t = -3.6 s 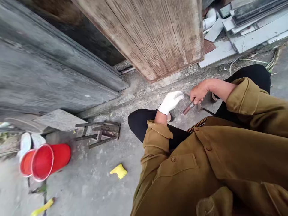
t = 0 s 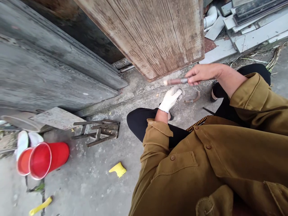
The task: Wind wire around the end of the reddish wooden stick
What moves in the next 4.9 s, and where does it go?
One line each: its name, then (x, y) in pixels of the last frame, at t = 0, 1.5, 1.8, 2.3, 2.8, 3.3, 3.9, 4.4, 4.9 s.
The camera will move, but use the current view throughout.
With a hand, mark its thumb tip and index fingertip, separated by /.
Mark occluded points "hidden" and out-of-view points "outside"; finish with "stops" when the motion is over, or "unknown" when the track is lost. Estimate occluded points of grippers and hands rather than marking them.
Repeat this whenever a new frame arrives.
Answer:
straight reddish wooden stick: (189, 80) (193, 86) (188, 75) (191, 87) (188, 79) (190, 64) (185, 63) (201, 46) (183, 74)
curved wire-bound stick: (194, 100) (182, 106) (185, 98) (187, 102) (186, 99) (186, 95) (198, 98) (179, 95) (172, 86)
left hand: (181, 90)/(184, 93) (183, 90)/(184, 93) (186, 92)/(188, 95) (184, 90)/(185, 92) (189, 105)/(190, 100) (178, 99)/(181, 96) (187, 107)/(191, 107) (171, 96)/(173, 94) unknown
right hand: (186, 85)/(189, 88) (191, 92)/(194, 93) (185, 78)/(187, 80) (188, 94)/(193, 93) (183, 83)/(189, 85) (188, 68)/(190, 72) (183, 64)/(185, 66) (200, 41)/(197, 45) (179, 75)/(178, 78)

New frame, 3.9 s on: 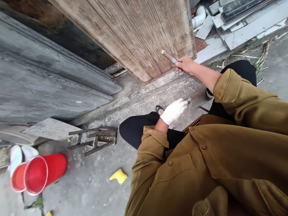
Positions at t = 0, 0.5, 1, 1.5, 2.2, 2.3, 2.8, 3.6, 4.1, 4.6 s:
straight reddish wooden stick: (177, 64) (191, 46) (175, 76) (176, 64) (177, 53) (179, 57) (178, 87) (179, 88) (179, 62) (179, 60)
curved wire-bound stick: (191, 99) (172, 98) (169, 97) stops
coil of thin wire: hidden hidden hidden (168, 85) (170, 78) (173, 80) (163, 74) (167, 81) (171, 80) (167, 81)
left hand: (183, 108)/(187, 108) (166, 99)/(168, 96) unknown
right hand: (176, 65)/(178, 67) (190, 41)/(187, 46) (170, 78)/(171, 80) (172, 68)/(176, 68) (171, 58)/(177, 60) (175, 65)/(180, 63) (179, 90)/(184, 88) (182, 92)/(186, 90) (176, 66)/(179, 67) (174, 65)/(180, 70)

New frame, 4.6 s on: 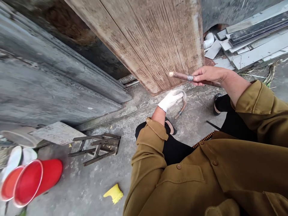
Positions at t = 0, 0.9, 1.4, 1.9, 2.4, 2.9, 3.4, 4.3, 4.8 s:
straight reddish wooden stick: (195, 79) (198, 70) (197, 94) (195, 76) (197, 104) (195, 91) (199, 111) (201, 91) (204, 118)
curved wire-bound stick: (181, 111) (181, 111) (181, 111) (181, 111) (181, 111) (186, 109) (190, 107) (194, 111) (195, 111)
coil of thin wire: (181, 96) (182, 95) (183, 97) (183, 98) (183, 98) (186, 107) (187, 110) (190, 116) (186, 117)
right hand: (191, 84)/(194, 87) (193, 72)/(193, 77) (196, 97)/(198, 97) (190, 79)/(192, 83) (198, 105)/(200, 106) (193, 93)/(194, 96) (201, 117)/(204, 118) (196, 95)/(196, 98) (206, 120)/(207, 120)

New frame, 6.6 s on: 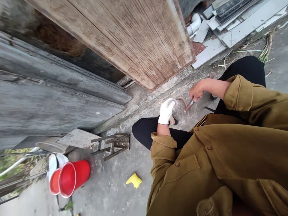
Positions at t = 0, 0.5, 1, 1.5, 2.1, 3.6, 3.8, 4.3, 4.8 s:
straight reddish wooden stick: (194, 100) (186, 78) (188, 106) (190, 98) (181, 85) (186, 97) (183, 82) (193, 103) (185, 80)
curved wire-bound stick: (183, 100) (186, 106) (184, 100) (187, 108) (185, 109) (185, 115) (186, 115) (183, 112) hidden
coil of thin wire: (172, 103) (183, 104) (172, 102) (182, 105) (183, 103) (175, 103) (182, 104) (179, 105) (184, 105)
left hand: (175, 101)/(177, 104) (184, 104)/(185, 106) (174, 100)/(175, 102) (185, 105)/(185, 108) (185, 101)/(187, 104) (180, 100)/(180, 103) (185, 101)/(186, 105) (182, 103)/(182, 105) (185, 103)/(187, 106)
right hand: (195, 100)/(197, 100) (183, 83)/(185, 84) (190, 106)/(193, 107) (190, 99)/(191, 98) (180, 88)/(183, 90) (188, 102)/(191, 102) (182, 85)/(185, 88) (196, 104)/(198, 104) (185, 83)/(186, 84)

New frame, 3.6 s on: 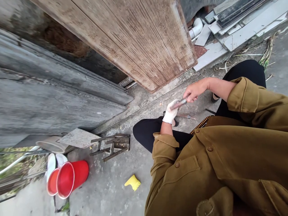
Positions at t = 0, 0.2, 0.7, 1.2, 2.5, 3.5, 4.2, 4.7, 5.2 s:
straight reddish wooden stick: (187, 99) (184, 84) (194, 105) (187, 82) (184, 87) (187, 84) (185, 82) (194, 105) (185, 77)
curved wire-bound stick: (186, 116) (187, 117) (184, 114) hidden (184, 116) (189, 109) (188, 110) (187, 110) (185, 112)
coil of thin wire: (176, 104) (183, 106) (180, 106) (185, 106) (180, 103) (184, 105) (179, 105) (177, 105) (180, 104)
left hand: (181, 102)/(182, 105) (186, 103)/(187, 106) (183, 104)/(183, 106) (187, 105)/(188, 108) (182, 100)/(184, 104) (186, 104)/(187, 107) (182, 100)/(184, 104) (179, 102)/(180, 106) (183, 100)/(183, 105)
right hand: (189, 103)/(192, 104) (183, 87)/(186, 90) (197, 105)/(199, 106) (186, 85)/(187, 86) (183, 91)/(186, 93) (185, 87)/(187, 88) (182, 87)/(186, 88) (195, 106)/(197, 105) (180, 80)/(183, 83)

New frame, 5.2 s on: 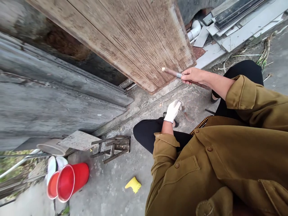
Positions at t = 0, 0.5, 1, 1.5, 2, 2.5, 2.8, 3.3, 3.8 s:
straight reddish wooden stick: (184, 77) (192, 104) (186, 80) (193, 106) (187, 83) (188, 98) (183, 84) (193, 106) (184, 78)
curved wire-bound stick: (185, 113) (183, 116) (188, 114) (190, 114) (191, 114) (191, 116) (190, 111) (188, 109) (190, 111)
coil of thin wire: (180, 104) (172, 104) (185, 107) (175, 104) (185, 107) (176, 104) (181, 105) (178, 105) (185, 107)
left hand: (182, 101)/(183, 105) (174, 101)/(175, 103) (186, 105)/(187, 109) (176, 101)/(177, 104) (186, 106)/(187, 109) (180, 100)/(181, 104) (184, 102)/(186, 106) (181, 103)/(181, 105) (186, 105)/(188, 108)
right hand: (179, 80)/(183, 83) (195, 105)/(195, 105) (184, 83)/(186, 84) (195, 107)/(196, 108) (186, 87)/(187, 86) (189, 103)/(190, 104) (181, 88)/(182, 90) (196, 108)/(197, 108) (180, 81)/(182, 83)

